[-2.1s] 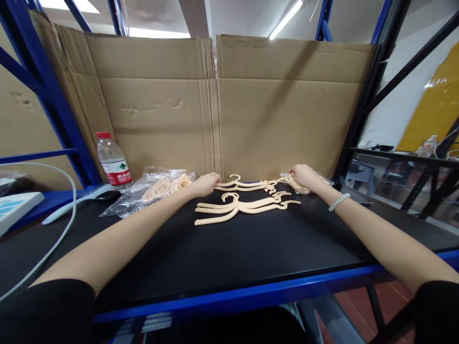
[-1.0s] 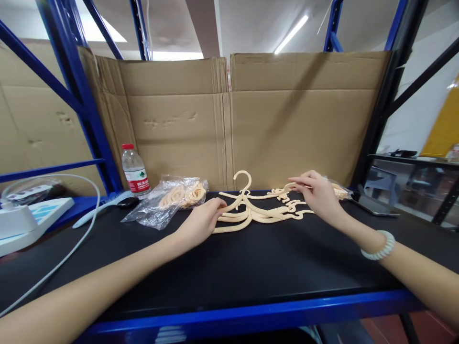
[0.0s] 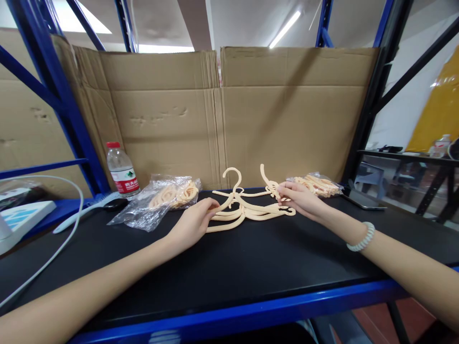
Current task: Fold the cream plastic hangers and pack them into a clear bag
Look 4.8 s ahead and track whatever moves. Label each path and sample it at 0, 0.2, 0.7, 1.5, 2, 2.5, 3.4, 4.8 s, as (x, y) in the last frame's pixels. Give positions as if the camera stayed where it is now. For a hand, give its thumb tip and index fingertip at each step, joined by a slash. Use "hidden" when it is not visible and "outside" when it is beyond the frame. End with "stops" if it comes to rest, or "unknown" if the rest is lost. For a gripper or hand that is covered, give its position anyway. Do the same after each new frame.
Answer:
cream plastic hanger: (237, 198) (237, 199) (238, 203) (238, 203) (237, 203) (237, 200) (235, 195) (244, 211)
cream hanger end piece: (270, 183) (268, 185) (286, 182) (283, 192) (283, 192) (284, 189) (291, 183) (290, 206)
left hand: (215, 210)/(219, 211) (215, 213)/(218, 213) (214, 215)/(217, 215) (213, 216)/(216, 215) (214, 216)/(216, 215) (213, 216)/(216, 214) (215, 211)/(216, 208) (213, 220)/(217, 221)
right hand: (276, 189)/(281, 195) (275, 194)/(278, 195) (276, 197)/(277, 195) (277, 204)/(282, 205) (277, 206)/(282, 205) (278, 203)/(283, 201) (289, 183)/(289, 182) (290, 210)/(295, 208)

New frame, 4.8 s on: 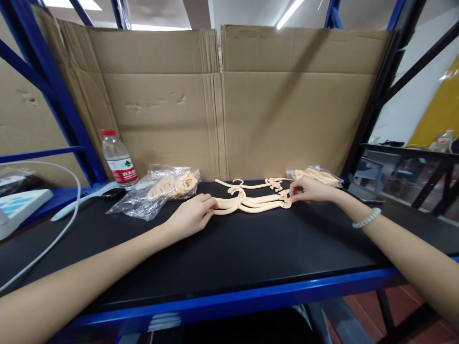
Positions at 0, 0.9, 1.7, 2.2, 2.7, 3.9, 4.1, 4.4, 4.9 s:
left hand: (211, 210)/(216, 212) (216, 211)/(221, 211) (216, 210)/(220, 212) (202, 210)/(215, 210) (200, 213)/(216, 212) (198, 212)/(216, 209) (199, 207)/(214, 207) (209, 187)/(223, 188) (225, 186)/(230, 185)
right hand: (289, 201)/(294, 200) (280, 206)/(282, 203) (282, 193)/(281, 197) (288, 187)/(278, 183) (290, 187)/(280, 185) (289, 183)/(284, 185) (288, 184)/(282, 186) (282, 182)/(275, 185) (275, 183)/(273, 186)

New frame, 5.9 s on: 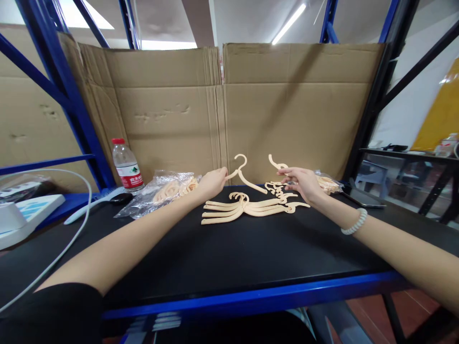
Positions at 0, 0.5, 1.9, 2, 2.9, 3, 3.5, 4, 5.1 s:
cream plastic hanger: (241, 175) (238, 194) (238, 207) (238, 207) (239, 208) (238, 207) (234, 200) (241, 207) (247, 214)
cream hanger end piece: (280, 167) (272, 182) (281, 196) (281, 195) (282, 191) (282, 190) (288, 185) (292, 205) hidden
left hand: (225, 178)/(226, 178) (223, 205)/(227, 203) (222, 218)/(222, 218) (222, 218)/(221, 218) (222, 218)/(223, 218) (223, 217)/(224, 218) (224, 214)/(225, 211) (223, 219)/(226, 212) (244, 246)/(242, 215)
right hand: (287, 174)/(280, 172) (281, 192)/(280, 185) (275, 207)/(273, 208) (275, 206)/(272, 207) (273, 207)/(280, 206) (273, 208)/(280, 205) (278, 194)/(281, 195) (294, 203)/(299, 205) (265, 225)/(260, 199)

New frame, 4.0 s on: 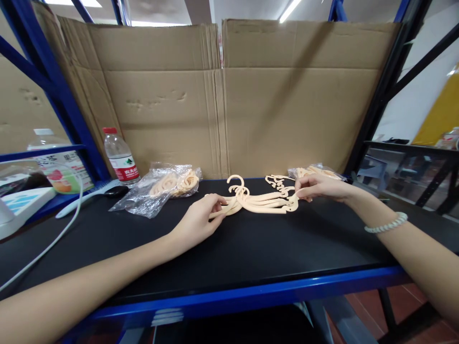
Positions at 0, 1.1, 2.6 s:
cream plastic hanger: hidden (248, 203) (254, 192)
cream plastic hanger: (242, 201) (247, 208) (254, 196)
bunch of cream plastic hangers: (248, 200) (248, 200) (254, 189)
left hand: (223, 213)/(226, 206) (244, 241)/(243, 209) (250, 215)/(247, 195)
right hand: (297, 197)/(301, 199) (266, 220)/(261, 193) (267, 203)/(264, 187)

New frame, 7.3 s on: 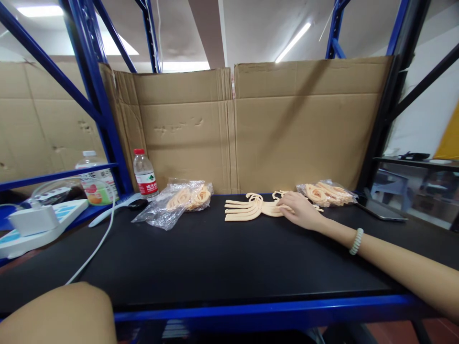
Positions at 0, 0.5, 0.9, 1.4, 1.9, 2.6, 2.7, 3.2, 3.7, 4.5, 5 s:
cream plastic hanger: (263, 212) (263, 212) (263, 212) (263, 212) (263, 212) (262, 213) (262, 215) (270, 206) (272, 202) (269, 204) (266, 209)
cream hanger end piece: hidden (281, 193) (280, 194) (280, 187) (237, 205) (220, 204) (216, 206) (215, 204) (216, 203) (219, 206) (215, 208)
right hand: (282, 206)/(278, 208) (288, 191)/(284, 193) (283, 199)/(281, 202) (285, 182)/(281, 183) (253, 210)/(256, 207) (270, 217)/(270, 216) (269, 217)/(270, 217) (275, 210)/(274, 202) (273, 200)/(271, 203) (272, 203)/(267, 203) (268, 207)/(266, 212)

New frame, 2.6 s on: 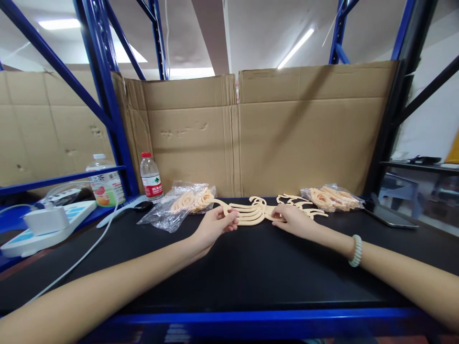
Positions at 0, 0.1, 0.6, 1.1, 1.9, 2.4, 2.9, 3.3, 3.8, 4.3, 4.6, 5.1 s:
cream plastic hanger: (266, 217) (266, 219) (275, 211) (276, 207) (273, 208) (270, 214) (272, 211) (277, 205) (271, 221) (273, 229) stops
cream hanger end piece: hidden hidden hidden hidden hidden (322, 220) (332, 234) (338, 237) (342, 235) (343, 234) (335, 237) (335, 237)
cream hanger end piece: (224, 207) (220, 209) (220, 207) (221, 206) (223, 209) (220, 211) (213, 212) (215, 212) (210, 234) stops
left hand: (239, 211)/(236, 215) (235, 212)/(231, 215) (235, 211)/(229, 215) (236, 214)/(231, 215) (236, 225)/(227, 221) (232, 229)/(224, 220) (231, 223)/(224, 218) (231, 218)/(232, 217) (246, 254)/(261, 250) (244, 254)/(257, 247) (244, 254)/(257, 250) (246, 257)/(260, 257)
right hand: (275, 221)/(274, 220) (273, 221)/(274, 221) (280, 214)/(279, 206) (277, 204)/(275, 207) (276, 207)/(271, 207) (272, 212)/(271, 216) (274, 209)/(273, 211) (278, 200)/(277, 202) (270, 216)/(273, 207) (272, 224)/(269, 211) (291, 194)/(288, 195) (292, 196)/(290, 197)

